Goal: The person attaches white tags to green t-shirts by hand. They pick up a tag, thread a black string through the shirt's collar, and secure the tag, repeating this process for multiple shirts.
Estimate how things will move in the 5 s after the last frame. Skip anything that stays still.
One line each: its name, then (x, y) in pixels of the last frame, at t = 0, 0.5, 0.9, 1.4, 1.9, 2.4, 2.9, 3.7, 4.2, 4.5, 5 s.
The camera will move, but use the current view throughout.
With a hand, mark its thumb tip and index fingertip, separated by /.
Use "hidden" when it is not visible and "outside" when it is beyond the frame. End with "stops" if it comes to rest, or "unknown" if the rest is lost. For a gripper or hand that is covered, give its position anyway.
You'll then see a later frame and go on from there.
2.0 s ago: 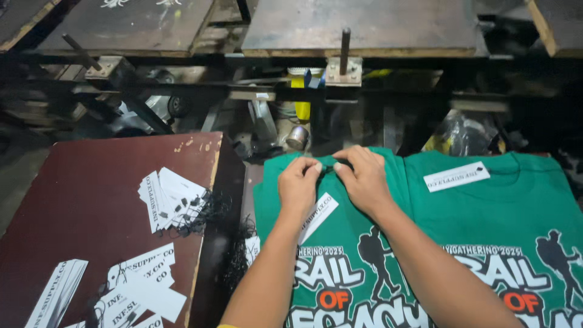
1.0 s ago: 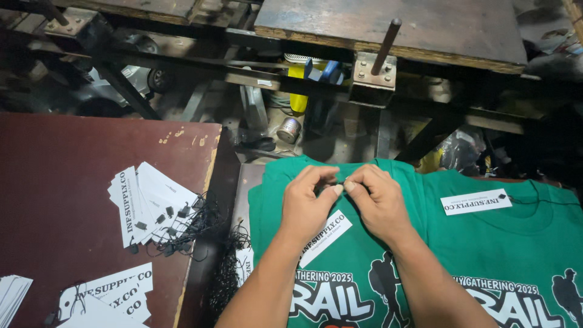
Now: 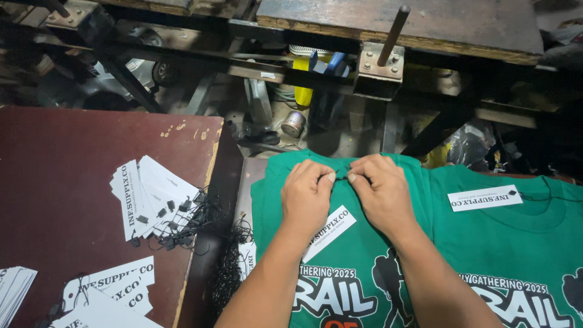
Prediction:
left hand: (332, 175)/(330, 178) (332, 176)/(330, 180) (328, 174)/(327, 177) (330, 174)/(330, 177) (332, 175)/(332, 179) (333, 177)/(333, 178) (331, 176)/(332, 177) (334, 176)/(333, 178) (334, 175)/(334, 176) (335, 175)/(334, 174) (341, 175)/(341, 174)

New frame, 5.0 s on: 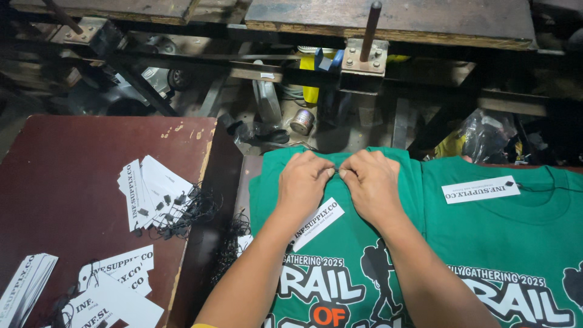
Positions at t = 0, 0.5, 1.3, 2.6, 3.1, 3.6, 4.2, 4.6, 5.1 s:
green printed t-shirt: (336, 252) (336, 252) (336, 252) (336, 252) (336, 252) (337, 262) (342, 320) (348, 284) (391, 289)
white tag with black string: (315, 224) (314, 224) (315, 225) (320, 200) (320, 200) (320, 200) (320, 200) (319, 202) (333, 191)
left hand: (332, 169)/(333, 168) (324, 170)/(326, 168) (330, 169)/(328, 171) outside/(431, 290) outside/(406, 318) (393, 327)/(391, 324) (385, 323)/(380, 311) outside outside
right hand: (341, 173)/(344, 174) (341, 172)/(343, 175) (342, 177)/(342, 172) (461, 190)/(456, 190) (460, 209)/(459, 213) (450, 225)/(446, 222) (469, 220)/(444, 212) (404, 210)/(412, 179) (417, 191)/(431, 152)

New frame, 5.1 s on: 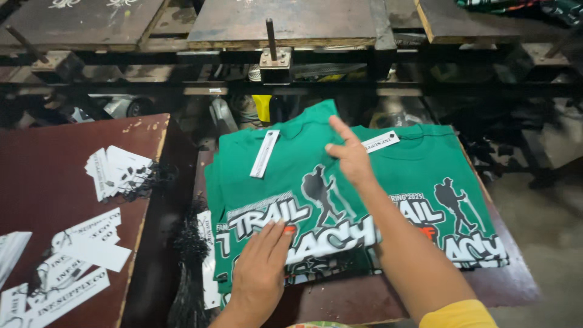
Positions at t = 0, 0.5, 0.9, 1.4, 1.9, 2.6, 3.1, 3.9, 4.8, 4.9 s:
green printed t-shirt: (296, 190) (414, 182) (419, 185) (410, 191) stops
white tag with black string: (264, 153) (385, 145) (390, 146) stops
white tag with black string: hidden hidden hidden hidden (118, 165) (81, 162) (88, 119) (279, 96) (237, 167) (234, 166)
left hand: (272, 253)/(289, 231) (423, 235)/(426, 215) (430, 248)/(433, 226) (364, 213)/(362, 193) (108, 164)/(89, 166) (66, 161)/(73, 170) (84, 155)/(96, 153) (264, 146)/(285, 174) (263, 164)/(267, 171) (267, 159)/(266, 168)
right hand: (327, 147)/(332, 119) (450, 150)/(452, 126) (457, 152)/(456, 131) (416, 131)/(413, 113) (198, 164)/(187, 157) (118, 164)/(110, 157) (95, 149)/(100, 143) (278, 122)/(282, 117) (273, 145)/(266, 136) (276, 149)/(265, 139)

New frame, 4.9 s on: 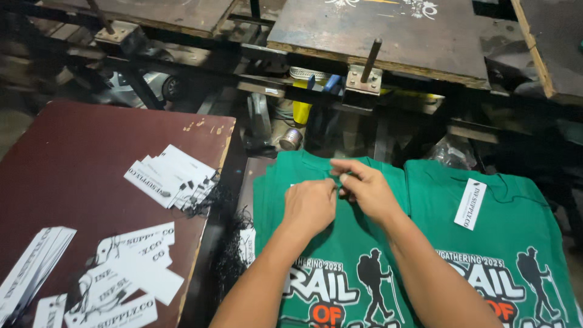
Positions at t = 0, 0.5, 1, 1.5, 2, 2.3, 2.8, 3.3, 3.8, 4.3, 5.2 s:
white tag with black string: (293, 188) (310, 225) (309, 225) (310, 222) stops
left hand: (333, 190)/(328, 197) (320, 181)/(327, 182) (333, 184)/(334, 184) (323, 171)/(319, 176) (331, 175)/(328, 178) (328, 171)/(326, 176) (327, 171)/(325, 175) (326, 170)/(325, 174) stops
right hand: (343, 178)/(332, 164) (344, 182)/(338, 176) (345, 180)/(347, 168) (338, 177)/(338, 172) (339, 164)/(342, 168) (336, 165)/(337, 166) (338, 170)/(341, 170) (342, 173)/(342, 171) (341, 171)/(340, 172) stops

